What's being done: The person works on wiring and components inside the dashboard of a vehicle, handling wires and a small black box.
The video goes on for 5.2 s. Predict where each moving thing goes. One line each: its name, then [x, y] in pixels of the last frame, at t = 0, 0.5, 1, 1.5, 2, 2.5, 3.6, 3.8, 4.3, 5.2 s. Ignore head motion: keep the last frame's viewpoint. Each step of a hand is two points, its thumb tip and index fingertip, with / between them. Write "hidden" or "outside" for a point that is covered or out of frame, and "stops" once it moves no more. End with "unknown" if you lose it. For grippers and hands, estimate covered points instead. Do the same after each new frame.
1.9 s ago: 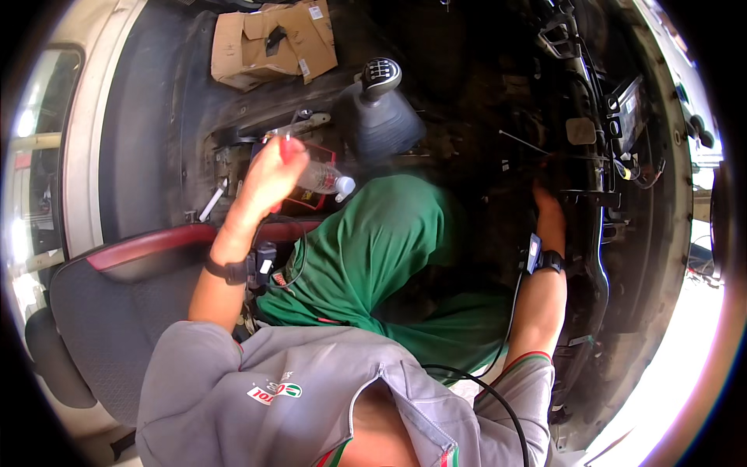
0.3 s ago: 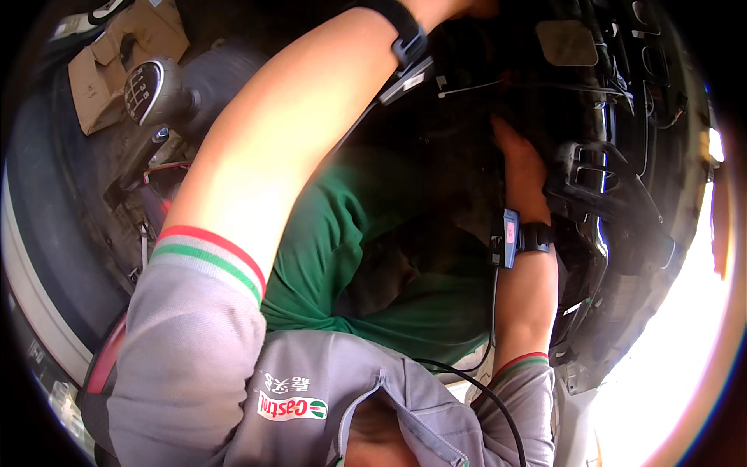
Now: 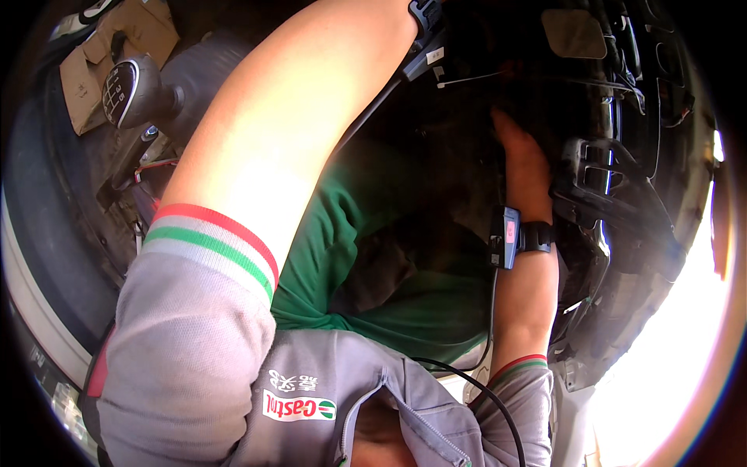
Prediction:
thin cable tie: [469, 79] [469, 79] [469, 79] [480, 51] [481, 68] hidden hidden hidden hidden hidden
left hand: [473, 1]/outside outside outside outside outside outside outside outside/[493, 3] outside [463, 0]/[466, 2]
right hand: [528, 125]/[510, 108] [528, 124]/[512, 107] [529, 108]/[515, 91] [532, 77]/[521, 60] [531, 77]/[524, 61] [526, 86]/[519, 73] [532, 84]/[521, 67] [529, 84]/[518, 66] [521, 81]/[513, 67] [518, 81]/[519, 68]

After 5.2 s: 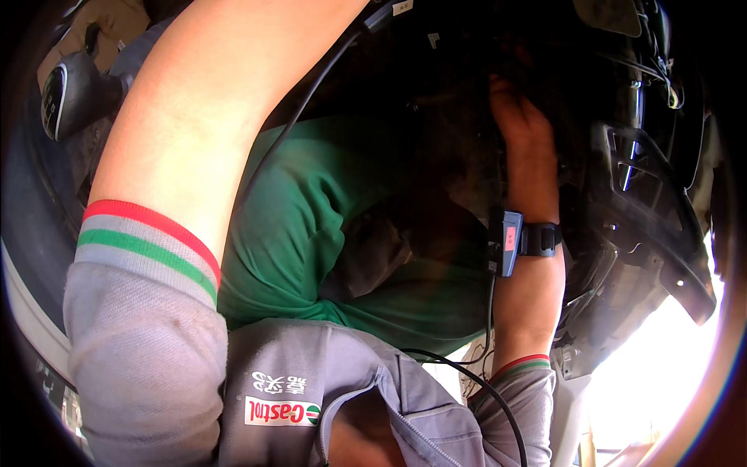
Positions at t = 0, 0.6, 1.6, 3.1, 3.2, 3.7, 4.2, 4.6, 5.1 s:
left hand: outside outside outside outside/[528, 2] outside/[528, 4] outside outside outside outside
right hand: [525, 51]/[526, 37] [536, 55]/[528, 40] [541, 104]/[538, 95] [536, 56]/[536, 44] [536, 56]/[536, 43] [531, 52]/[532, 38] [535, 55]/[534, 43] [529, 61]/[521, 42] [523, 39]/[512, 22]

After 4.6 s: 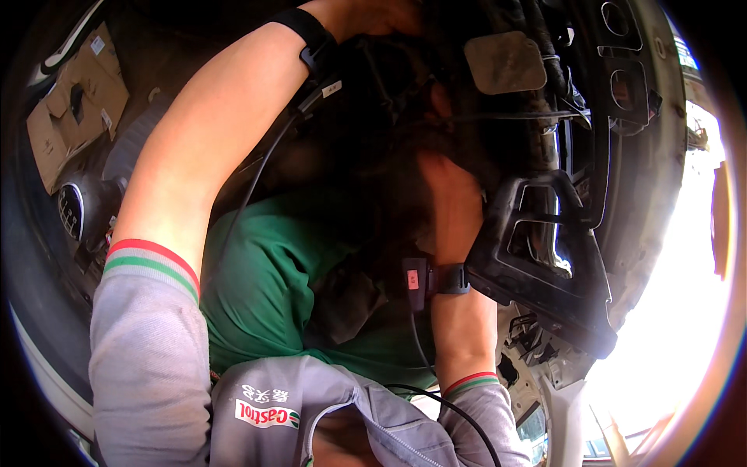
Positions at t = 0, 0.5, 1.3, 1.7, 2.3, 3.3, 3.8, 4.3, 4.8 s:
left hand: [413, 37]/[447, 39] [398, 26]/[422, 33] [412, 38]/[425, 31] [395, 57]/[387, 43] [375, 69]/[379, 60] [365, 64]/[365, 59] [400, 108]/[411, 94] [425, 118]/[426, 112] [430, 125]/[426, 124]
right hand: [457, 111]/[450, 93] [453, 89]/[443, 73] [449, 102]/[437, 86] [438, 100]/[427, 86] [419, 87]/[404, 69] [443, 82]/[431, 67] [449, 87]/[438, 74] [449, 88]/[438, 80] [453, 79]/[442, 73]

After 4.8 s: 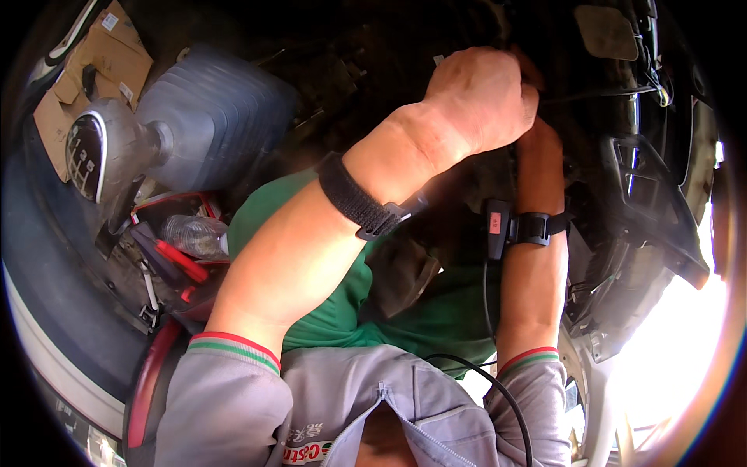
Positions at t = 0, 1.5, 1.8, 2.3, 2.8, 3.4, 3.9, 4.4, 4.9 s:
thin cable tie: hidden [520, 51] [534, 65] [507, 57] [515, 55] [513, 59] [525, 70] [526, 68] [530, 57]
left hand: [519, 86]/[508, 85] [535, 106]/[518, 125] [547, 118]/[526, 136] [522, 106]/[501, 119] [533, 108]/[515, 122] [531, 115]/[513, 127] [554, 134]/[538, 159] [553, 137]/[532, 163] [560, 117]/[533, 144]
right hand: [521, 45]/[510, 37] [538, 57]/[528, 51] [544, 62]/[533, 56] [543, 70]/[533, 65] [542, 71]/[532, 67] [541, 73]/[531, 70] [553, 120]/[542, 117] [554, 123]/[544, 120] [543, 79]/[533, 78]

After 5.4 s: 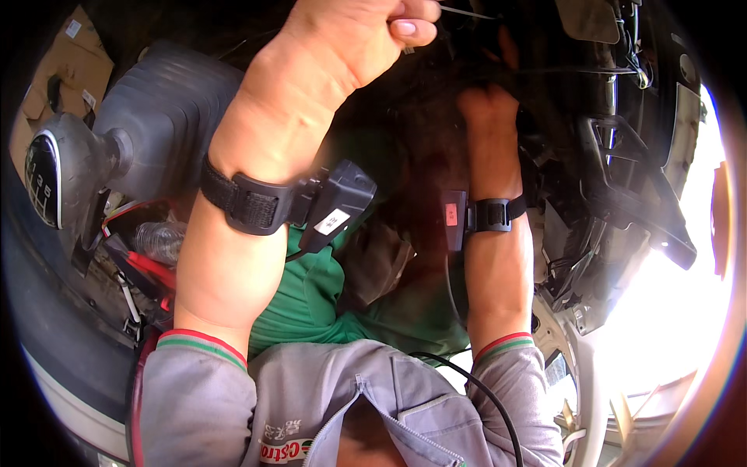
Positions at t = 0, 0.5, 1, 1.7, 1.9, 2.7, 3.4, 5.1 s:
thin cable tie: [461, 12] outside outside outside hidden hidden hidden [452, 88]
left hand: outside outside [463, 26]/[465, 8] [448, 19]/[438, 14] [445, 8]/outside outside outside [504, 7]/[476, 39]
right hand: [505, 30]/[496, 30] [513, 64]/[497, 53] [465, 86]/[462, 79] [460, 80]/[466, 60] [459, 75]/[464, 58] [456, 78]/[444, 65] [444, 65]/[445, 59] [485, 35]/[461, 25]

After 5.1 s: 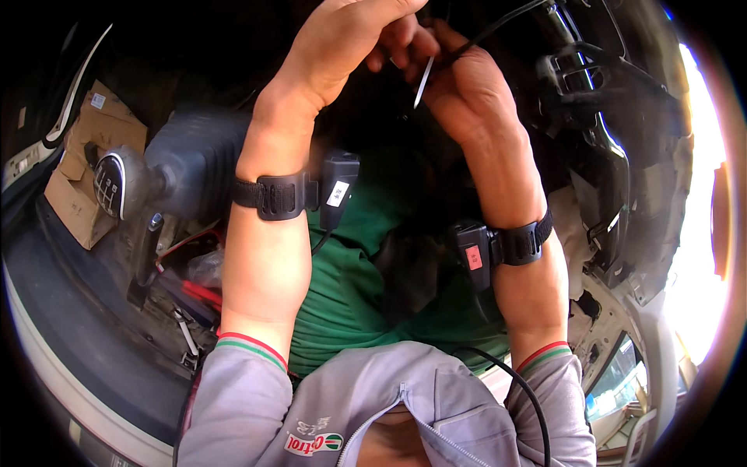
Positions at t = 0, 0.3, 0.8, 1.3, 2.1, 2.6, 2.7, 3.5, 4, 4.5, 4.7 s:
thin cable tie: [424, 82] [398, 100] [365, 74] [382, 51] [405, 21] [407, 20] [411, 21] [405, 19] hidden hidden hidden
left hand: outside/[420, 32] [452, 31]/[436, 21] [425, 26]/[427, 24] [420, 42]/[421, 37] [382, 26]/[370, 33] [377, 26]/[373, 37] [375, 26]/[372, 35] [372, 21]/[370, 26] [370, 2]/[368, 6] outside outside
right hand: [440, 26]/[416, 26] [432, 49]/[420, 52] [409, 59]/[395, 55] [377, 54]/[371, 45] [474, 80]/[482, 80] [484, 74]/[491, 68] [484, 75]/[490, 69] [480, 73]/[484, 68] [485, 97]/[487, 93] [442, 55]/[424, 63] [431, 23]/[406, 26]

